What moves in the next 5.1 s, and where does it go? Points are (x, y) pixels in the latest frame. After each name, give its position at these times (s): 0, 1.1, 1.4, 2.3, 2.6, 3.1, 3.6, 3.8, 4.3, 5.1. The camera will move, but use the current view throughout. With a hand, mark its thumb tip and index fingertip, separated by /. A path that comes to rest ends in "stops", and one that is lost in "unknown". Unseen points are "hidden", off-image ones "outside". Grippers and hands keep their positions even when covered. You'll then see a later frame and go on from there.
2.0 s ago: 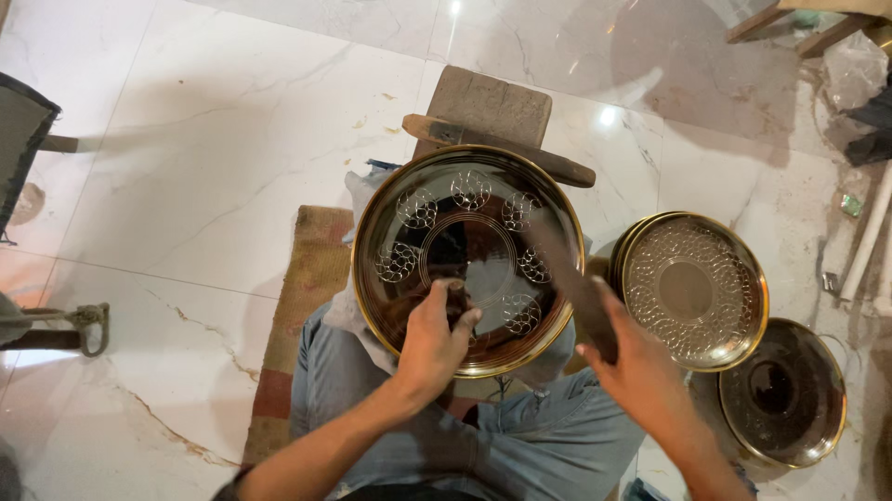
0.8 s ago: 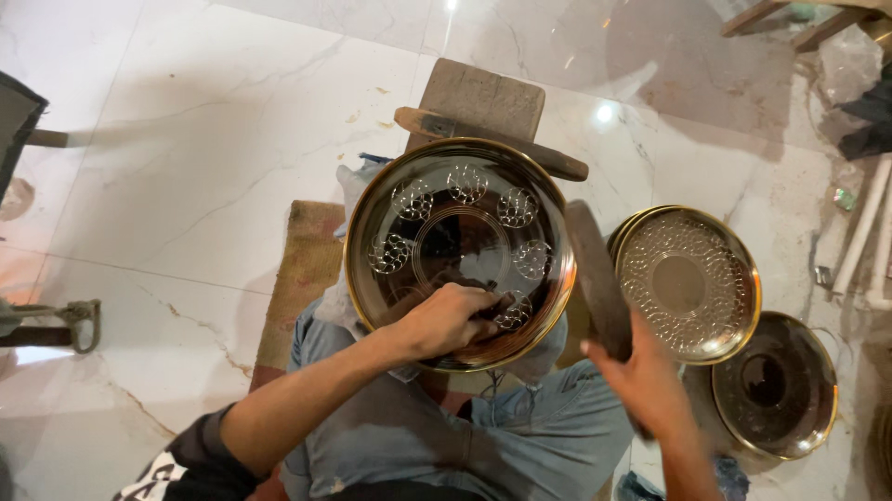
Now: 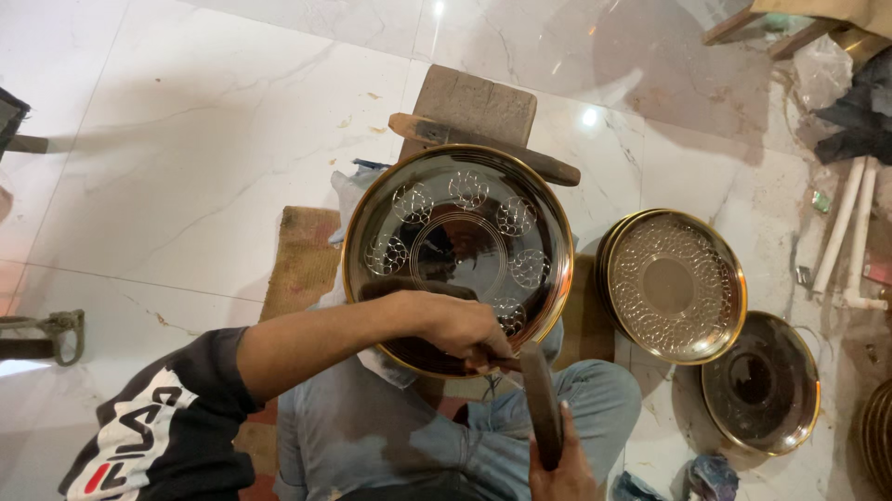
dark flat wooden striking stick: (542, 406) (568, 321) (541, 270) (506, 254) (552, 286) (548, 364) (566, 400) (579, 382) (608, 368) (530, 208)
small metal punch: (505, 363) (483, 307) (434, 308) (445, 300) (475, 301) (502, 339) (502, 320) (502, 324) (505, 325) (440, 296)
left hand: (480, 372)/(501, 370) (486, 330)/(497, 304) (452, 315)/(437, 303) (457, 316)/(448, 308) (477, 320)/(481, 293) (492, 360)/(503, 345) (498, 330)/(520, 312) (492, 345)/(521, 318) (494, 343)/(522, 319) (455, 308)/(443, 296)
right hand: (536, 443)/(572, 409) (580, 368)/(593, 307) (561, 323)/(556, 246) (528, 291)/(503, 211) (568, 332)/(558, 259) (545, 421)/(571, 369) (532, 435)/(581, 400) (542, 422)/(596, 384) (564, 385)/(604, 356) (537, 273)/(553, 184)

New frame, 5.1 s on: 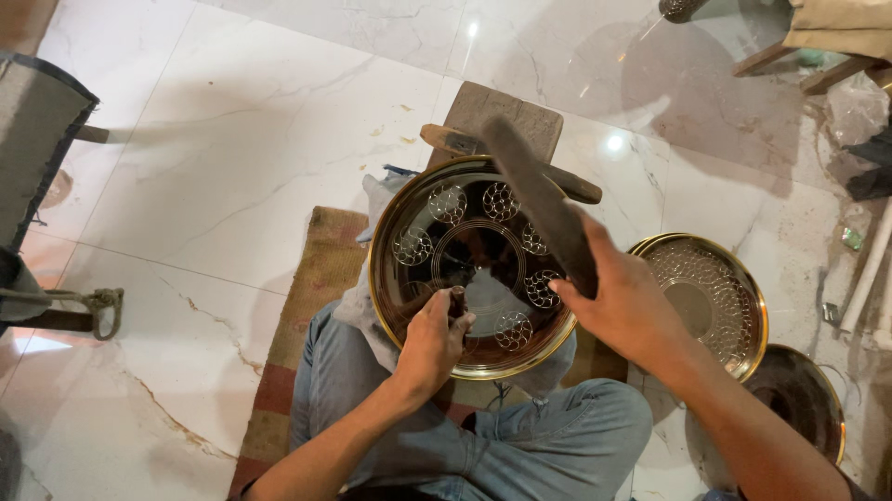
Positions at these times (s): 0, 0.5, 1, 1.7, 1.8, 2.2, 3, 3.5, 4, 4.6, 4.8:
dark flat wooden striking stick: (552, 220) (536, 269) (554, 282) (587, 292) (550, 259) (592, 315) (614, 397) (651, 402) (581, 299) (531, 277) (504, 247)
small metal punch: (457, 302) (441, 316) (442, 316) (459, 307) (466, 301) (502, 309) (500, 284) (517, 325) (493, 297) (439, 309) (436, 308)
left hand: (471, 314)/(460, 302) (461, 317)/(446, 314) (460, 316)/(447, 310) (472, 314)/(464, 299) (478, 316)/(473, 299) (501, 329)/(509, 307) (509, 308)/(518, 276) (506, 343)/(536, 321) (489, 314)/(501, 292) (459, 310)/(443, 306) (455, 309)/(442, 306)
right hand: (555, 284)/(576, 199) (572, 308)/(536, 234) (541, 289)/(484, 246) (588, 302)/(538, 254) (564, 300)/(565, 227) (589, 363)/(609, 297) (574, 414)/(615, 393) (586, 416)/(629, 405) (590, 360)/(597, 287) (575, 297)/(514, 239) (519, 287)/(509, 202)

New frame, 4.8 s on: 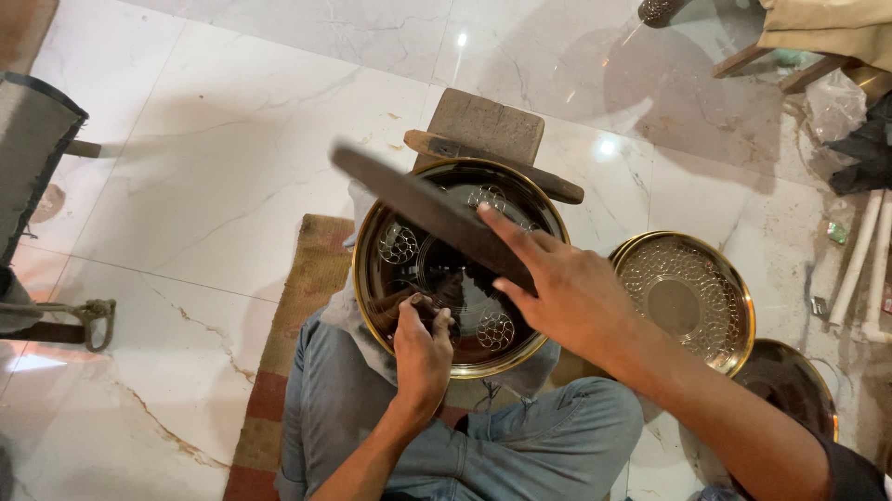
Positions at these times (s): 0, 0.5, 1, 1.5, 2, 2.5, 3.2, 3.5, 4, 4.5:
dark flat wooden striking stick: (485, 246) (503, 267) (565, 287) (540, 326) (614, 389) (604, 315) (476, 284) (524, 285) (498, 268) (530, 260)
small metal punch: (425, 310) (442, 299) (478, 300) (493, 309) (506, 321) (493, 297) (427, 309) (425, 305) (430, 299) (458, 286)
left hand: (444, 310)/(430, 308) (455, 308)/(451, 299) (481, 318)/(486, 299) (482, 322)/(501, 309) (489, 335)/(521, 320) (484, 315)/(501, 294) (447, 308)/(433, 307) (449, 303)/(434, 304) (450, 302)/(441, 300) (465, 301)/(453, 297)
right hand: (501, 285)/(487, 202) (546, 311)/(510, 231) (578, 345)/(593, 275) (566, 398)/(582, 336) (570, 412)/(639, 386) (568, 355)/(619, 304) (527, 305)/(452, 251) (562, 309)/(490, 249) (541, 298)/(475, 232) (576, 308)/(537, 224)

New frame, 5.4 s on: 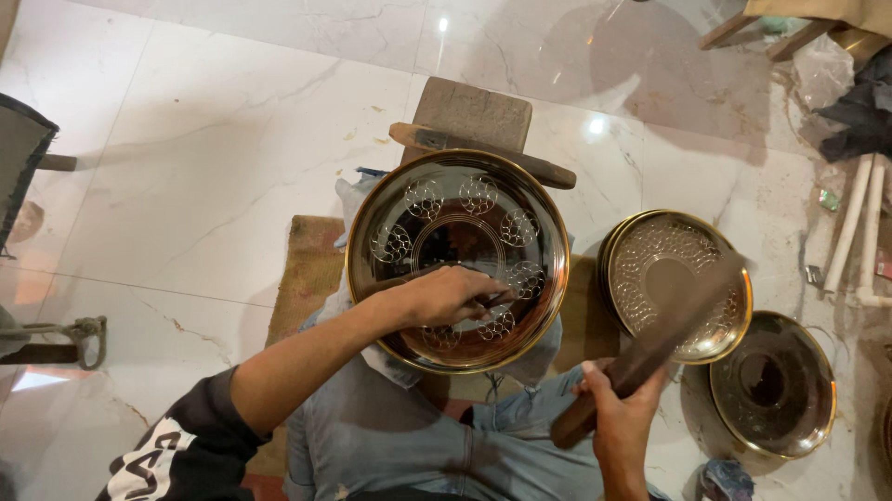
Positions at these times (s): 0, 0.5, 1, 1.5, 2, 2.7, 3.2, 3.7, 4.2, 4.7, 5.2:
dark flat wooden striking stick: (645, 355) (560, 394) (593, 387) (586, 281) (562, 265) (637, 309) (607, 367) (594, 361) (592, 371) (586, 356) (562, 312)
small metal punch: (498, 298) (505, 320) (504, 304) (483, 283) (317, 262) (335, 350) (257, 373) (256, 361) (401, 253) (436, 281) (492, 286)
left hand: (484, 316)/(509, 291) (484, 334)/(521, 322) (488, 324)/(514, 307) (477, 302)/(494, 275) (352, 257)/(339, 247) (362, 347)/(349, 338) (263, 375)/(263, 366) (273, 357)/(267, 346) (418, 264)/(409, 248) (449, 298)/(445, 278) (485, 306)/(512, 283)
right hand: (589, 366)/(646, 333) (536, 411)/(577, 375) (551, 415)/(618, 388) (570, 341)/(593, 273) (546, 330)/(585, 268) (584, 320)/(632, 299) (576, 401)/(597, 390) (567, 393)/(597, 369) (566, 398)/(604, 369) (562, 391)/(613, 362) (557, 364)/(607, 316)

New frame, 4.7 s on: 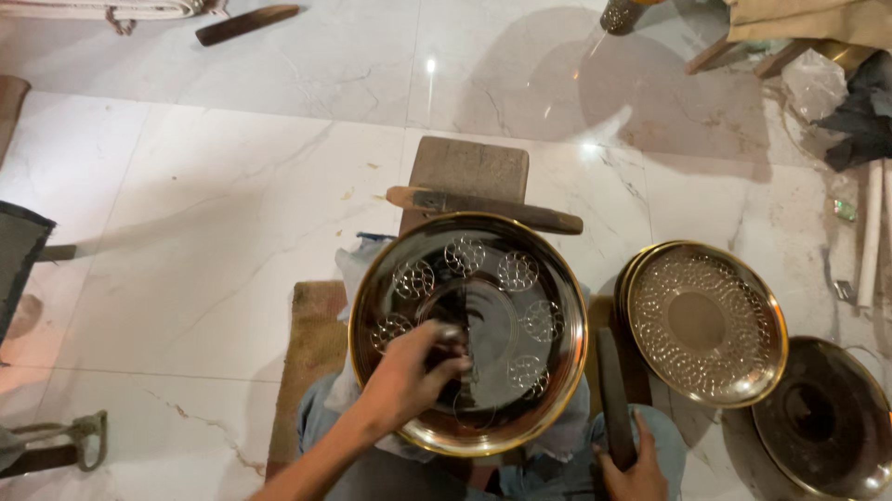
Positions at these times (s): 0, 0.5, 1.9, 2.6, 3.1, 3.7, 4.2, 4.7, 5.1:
dark flat wooden striking stick: (615, 401) (585, 361) (590, 362) (686, 392) (538, 340) (544, 340) (651, 417) (681, 424) (598, 375)
small metal punch: (449, 347) (509, 345) (473, 314) (513, 360) (446, 365) (468, 352) (507, 339) (530, 373) (509, 358)
left hand: (465, 364)/(459, 342) (503, 368)/(530, 340) (489, 334)/(486, 295) (506, 383)/(529, 351) (466, 369)/(448, 367) (481, 369)/(474, 343) (505, 366)/(524, 332) (509, 390)/(551, 370) (498, 374)/(527, 349)
right hand: (594, 442)/(645, 405) (587, 419)/(634, 362) (583, 428)/(614, 359) (619, 411)/(668, 370) (571, 355)/(500, 303) (577, 370)/(535, 301) (606, 466)/(647, 422) (619, 435)/(675, 411) (585, 420)/(629, 365)

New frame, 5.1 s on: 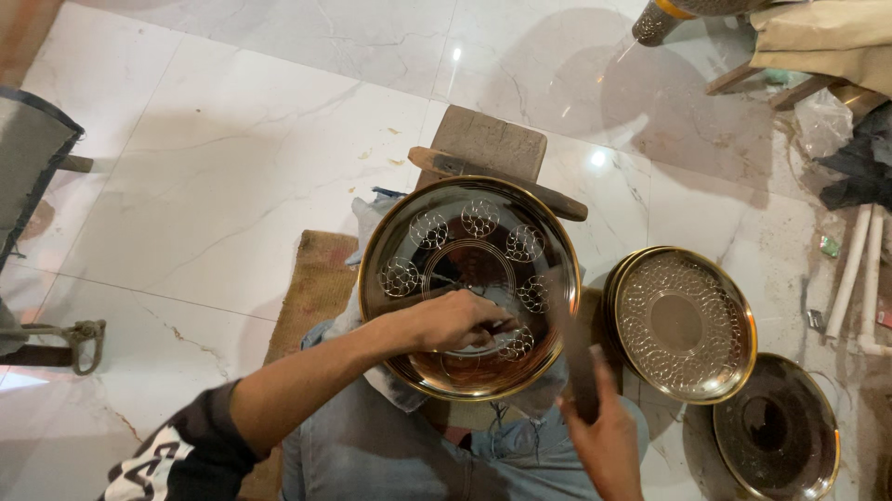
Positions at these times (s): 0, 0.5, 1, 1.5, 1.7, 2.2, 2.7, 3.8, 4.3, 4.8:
dark flat wooden striking stick: (577, 355) (562, 313) (532, 304) (523, 291) (535, 306) (552, 271) (593, 367) (558, 349) (519, 273) (533, 312)
small metal punch: (498, 326) (448, 313) (427, 327) (426, 327) (433, 329) (477, 310) (504, 324) (496, 329) (450, 319) (433, 333)
left hand: (485, 339)/(516, 320) (453, 324)/(452, 309) (448, 323)/(437, 323) (450, 324)/(434, 326) (453, 325)/(441, 324) (475, 326)/(484, 306) (493, 343)/(507, 324) (488, 349)/(507, 326) (453, 331)/(452, 307) (451, 332)/(437, 326)
right hand: (559, 394)/(608, 350) (563, 321)/(514, 255) (546, 320)/(478, 267) (519, 302)/(464, 252) (536, 311)/(465, 265) (575, 345)/(562, 276) (577, 398)/(608, 351) (574, 391)/(604, 333) (564, 335)/(526, 268) (544, 321)/(481, 272)

